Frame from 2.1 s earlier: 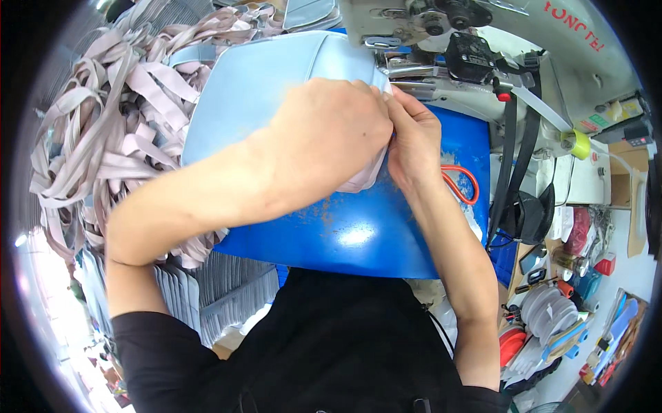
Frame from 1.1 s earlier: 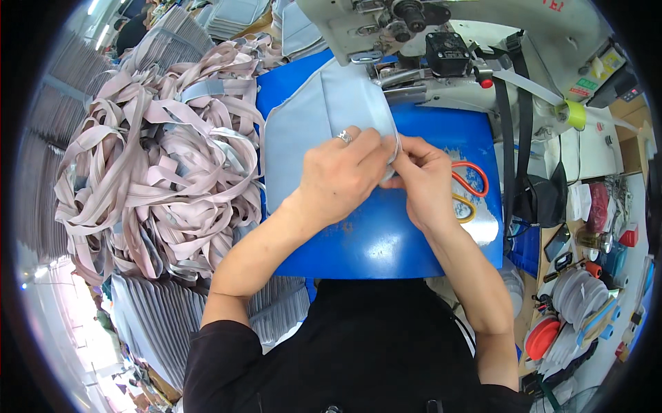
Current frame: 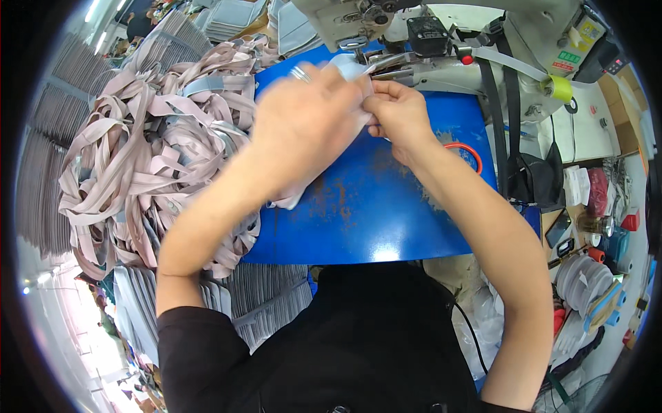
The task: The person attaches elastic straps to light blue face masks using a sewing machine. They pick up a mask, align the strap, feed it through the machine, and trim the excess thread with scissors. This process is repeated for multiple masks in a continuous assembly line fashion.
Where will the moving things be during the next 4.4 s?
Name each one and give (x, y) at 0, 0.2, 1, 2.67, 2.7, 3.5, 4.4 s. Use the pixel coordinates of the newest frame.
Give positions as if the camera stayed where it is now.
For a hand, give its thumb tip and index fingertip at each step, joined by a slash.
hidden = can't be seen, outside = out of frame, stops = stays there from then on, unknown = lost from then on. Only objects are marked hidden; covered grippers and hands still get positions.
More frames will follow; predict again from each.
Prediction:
light blue fabric pouch with pink zipper edge: (346, 77) (314, 122) (293, 118) (324, 83) (322, 80) (260, 53) (304, 127)
left hand: (336, 116)/(353, 91) (302, 91)/(344, 73) (354, 107)/(356, 87) (316, 104)/(351, 73) (306, 106)/(344, 71) (311, 91)/(331, 77) (374, 152)/(375, 125)
right hand: (363, 103)/(361, 90) (367, 104)/(362, 89) (368, 93)/(366, 84) (362, 89)/(361, 88) (361, 88)/(361, 88) (364, 91)/(365, 85) (388, 154)/(386, 132)

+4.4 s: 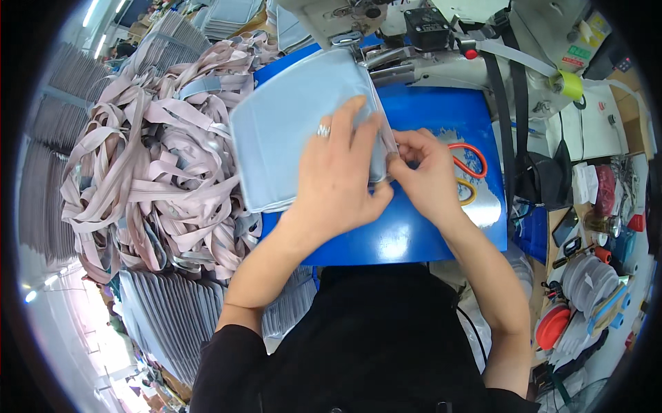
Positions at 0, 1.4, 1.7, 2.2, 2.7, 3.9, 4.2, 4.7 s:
light blue fabric pouch with pink zipper edge: (300, 129) (306, 71) (267, 74) (258, 106) (328, 157) (311, 140) stops
left hand: (372, 154)/(373, 126) (315, 107)/(355, 82) (322, 95)/(349, 77) (344, 96)/(351, 76) (375, 107)/(374, 85) (259, 143)/(248, 114) (262, 137)/(253, 111) (263, 165)/(250, 131)
right hand: (389, 154)/(387, 131) (363, 100)/(367, 88) (364, 88)/(367, 82) (362, 81)/(363, 82) (375, 90)/(378, 84) (375, 91)/(363, 85) (466, 55)/(459, 68) (371, 100)/(366, 85)

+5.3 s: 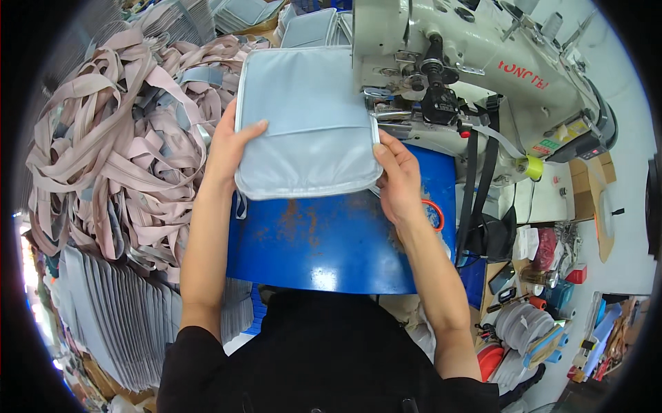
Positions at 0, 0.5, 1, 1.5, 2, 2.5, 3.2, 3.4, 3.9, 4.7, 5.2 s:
light blue fabric pouch with pink zipper edge: (307, 124) (310, 123) (288, 143) (291, 147) (296, 119) (339, 21) stops
scissors with red and yellow handles: (431, 213) (431, 213) (431, 213) (401, 204) (399, 187) (398, 217) (384, 183) (384, 183) (388, 186) stops
pink zipper strap loop: hidden hidden hidden hidden hidden hidden hidden (80, 74) (137, 96) (286, 162) (319, 210)
left hand: (266, 124)/(257, 96) (274, 147)/(268, 125) (251, 175)/(248, 163) (258, 176)/(249, 161) (276, 144)/(261, 129) (330, 62)/(311, 55) unknown
right hand: (374, 146)/(366, 131) (618, 104)/(618, 106) (567, 172)/(574, 165) (386, 225)/(399, 192) (379, 200)/(393, 177) (393, 226)/(408, 202) (397, 201)/(397, 181) (397, 200)/(398, 181) (358, 131)/(385, 72) (379, 178)/(362, 163) (368, 239)/(358, 215)

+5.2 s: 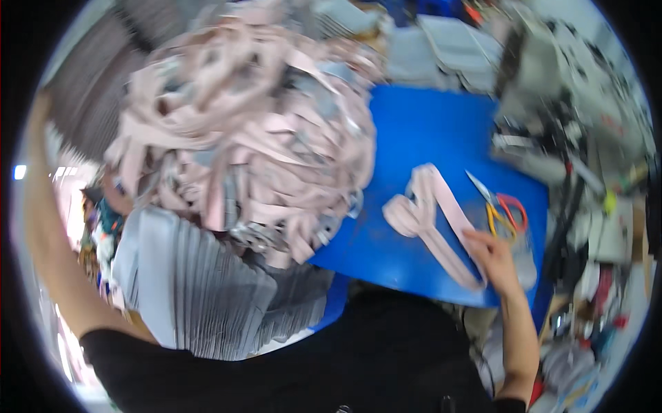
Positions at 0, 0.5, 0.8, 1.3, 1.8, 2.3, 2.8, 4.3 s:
pink zipper strap loop: (434, 219) (438, 230) (378, 223) (468, 202) (448, 194) (460, 194) (463, 193) hidden
light blue panel with gray mesh pocket: hidden (238, 142) (435, 234) (437, 237) (424, 231) (429, 231) (433, 233) (451, 167)
right hand: (474, 252)/(468, 229) (466, 247)/(453, 229) (469, 219)/(452, 226) (465, 224)/(467, 221) (462, 234)/(468, 233) (470, 232)/(470, 225) (473, 237)/(473, 235) (502, 158)/(489, 158)

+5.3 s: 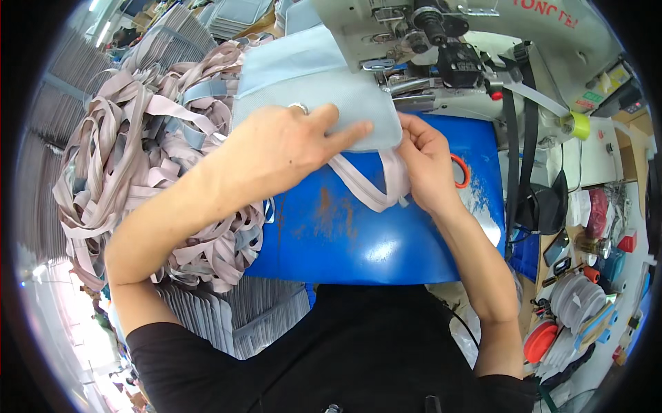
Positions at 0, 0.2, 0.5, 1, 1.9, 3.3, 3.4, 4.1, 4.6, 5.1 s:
pink zipper strap loop: (378, 191) (366, 170) (368, 167) (370, 163) (373, 157) (374, 246) (375, 227) (357, 160) (381, 186) (396, 130)
light blue panel with gray mesh pocket: (316, 91) (303, 61) (283, 55) (303, 152) (316, 70) (340, 159) (331, 143) (350, 79) (290, 108) (329, 125)
left hand: (313, 146)/(371, 123) (312, 114)/(363, 96) (325, 110)/(360, 93) (393, 163)/(399, 119) (309, 115)/(361, 99) (329, 234)/(385, 211) (320, 210)/(387, 188) (321, 104)/(351, 90) (359, 131)/(375, 99) (389, 152)/(390, 109)
right hand: (392, 128)/(382, 117) (389, 114)/(379, 107) (387, 114)/(379, 109) (391, 121)/(382, 112) (387, 120)/(378, 107) (407, 179)/(395, 163) (405, 178)/(394, 160) (388, 116)/(382, 107) (388, 114)/(381, 108) (389, 139)/(388, 117)

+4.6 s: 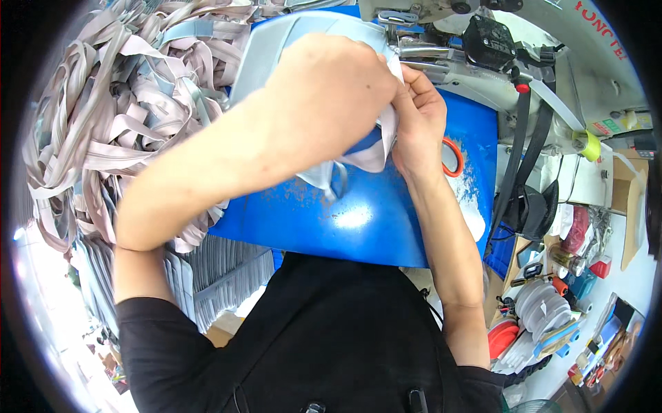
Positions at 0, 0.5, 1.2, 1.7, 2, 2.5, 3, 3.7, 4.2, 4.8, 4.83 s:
pink zipper strap loop: (370, 155) (398, 96) (380, 119) (381, 172) (368, 145) (368, 92) (365, 92) (393, 60) hidden hidden hidden
light blue panel with gray mesh pocket: (279, 52) (322, 77) (351, 84) (332, 95) (326, 70) (305, 48) (281, 112) (309, 135) (355, 153) (344, 150) (345, 147)
left hand: (356, 89)/(382, 57) (387, 118)/(397, 71) (320, 135)/(363, 95) (357, 155)/(400, 141) (354, 122)/(394, 105) (359, 76)/(390, 53) (337, 70)/(381, 57) (367, 76)/(376, 58) (389, 79)/(390, 60) (372, 105)/(399, 82) (372, 98)/(399, 76)
right hand: (392, 77)/(385, 69) (388, 104)/(391, 80) (379, 120)/(399, 125) (396, 159)/(390, 139) (390, 131)/(381, 118) (386, 77)/(383, 67) (385, 87)/(385, 78) (389, 71)/(385, 71) (400, 75)/(387, 70) (401, 101)/(384, 82) (401, 97)/(384, 79)

